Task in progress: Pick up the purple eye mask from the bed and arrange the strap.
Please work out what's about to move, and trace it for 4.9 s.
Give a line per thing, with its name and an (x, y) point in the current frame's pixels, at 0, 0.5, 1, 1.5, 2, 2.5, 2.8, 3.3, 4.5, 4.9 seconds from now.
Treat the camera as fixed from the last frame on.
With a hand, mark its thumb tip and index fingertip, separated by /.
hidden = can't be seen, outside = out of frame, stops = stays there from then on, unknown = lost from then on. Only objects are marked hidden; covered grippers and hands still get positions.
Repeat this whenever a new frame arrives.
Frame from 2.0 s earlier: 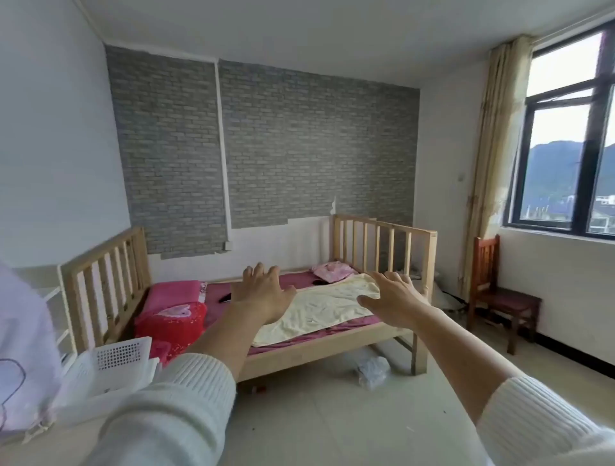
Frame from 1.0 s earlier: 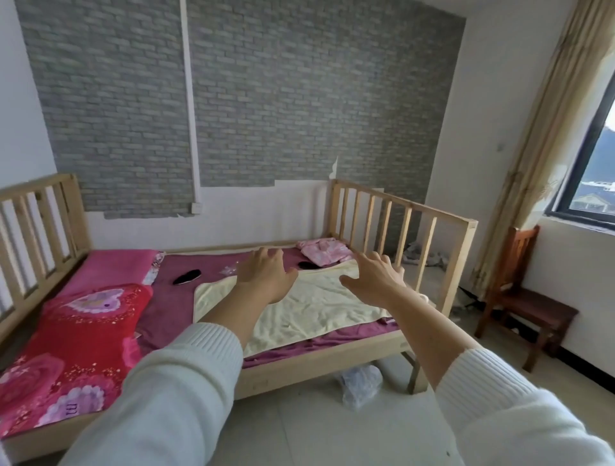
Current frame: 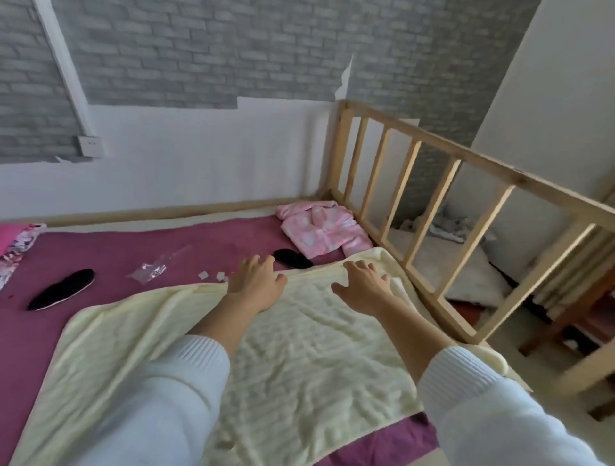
purple eye mask with cartoon print and black back: (292, 258) (292, 258) (292, 258) (288, 249) (312, 256) (325, 254) (348, 261) (339, 246) (306, 214) (299, 226)
left hand: (282, 272)/(271, 261) (289, 256)/(281, 252) (287, 270)/(283, 261) (284, 253)/(286, 260) (300, 257)/(310, 257) (321, 257)/(323, 250) (347, 251)/(346, 254) (334, 240)/(332, 237) (287, 210)/(288, 205) (281, 225)/(281, 220)
right hand: (332, 284)/(345, 267) (319, 253)/(324, 248) (310, 267)/(309, 257) (302, 255)/(297, 253) (319, 241)/(326, 250) (322, 235)/(338, 238) (335, 210)/(349, 214) (350, 204)/(347, 182) (325, 233)/(328, 237) (323, 248)/(325, 257)

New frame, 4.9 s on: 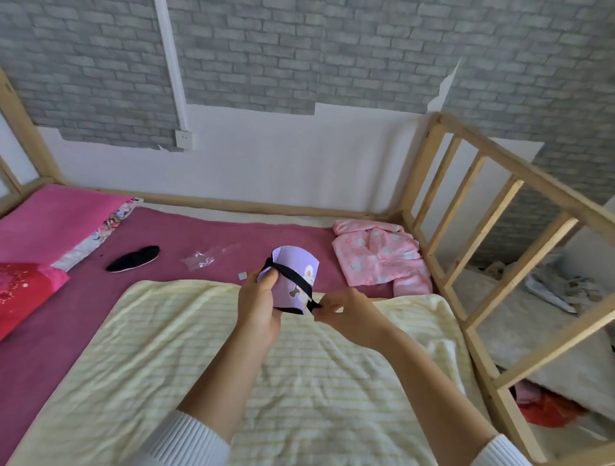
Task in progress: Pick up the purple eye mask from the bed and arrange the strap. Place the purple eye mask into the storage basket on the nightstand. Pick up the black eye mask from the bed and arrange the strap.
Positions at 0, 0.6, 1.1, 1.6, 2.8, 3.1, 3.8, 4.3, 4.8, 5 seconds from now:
purple eye mask with cartoon print and black back: (292, 279) (148, 363) outside hidden hidden hidden hidden hidden hidden hidden
left hand: (276, 271)/(280, 264) (106, 383)/(120, 370) unknown
right hand: (314, 312)/(317, 321) (165, 348)/(164, 359) outside unknown

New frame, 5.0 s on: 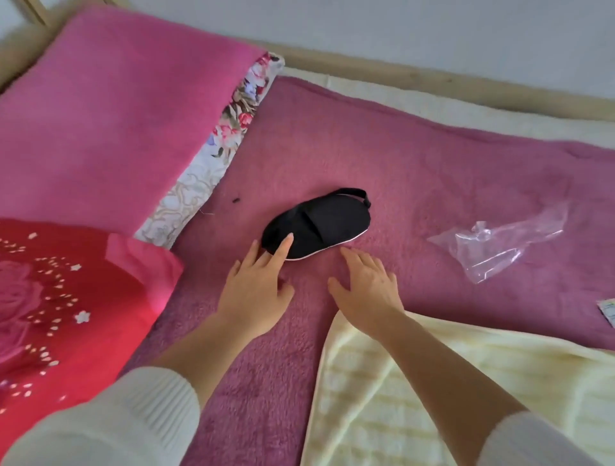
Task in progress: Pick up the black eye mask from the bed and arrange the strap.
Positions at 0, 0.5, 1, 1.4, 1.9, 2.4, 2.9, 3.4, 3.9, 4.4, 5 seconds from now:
black eye mask with pale pink front: (316, 226) (385, 322) hidden hidden hidden hidden hidden hidden hidden hidden hidden
left hand: (284, 279)/(285, 230) (331, 394)/(351, 381) unknown
right hand: (332, 274)/(344, 243) (403, 340)/(399, 358) unknown

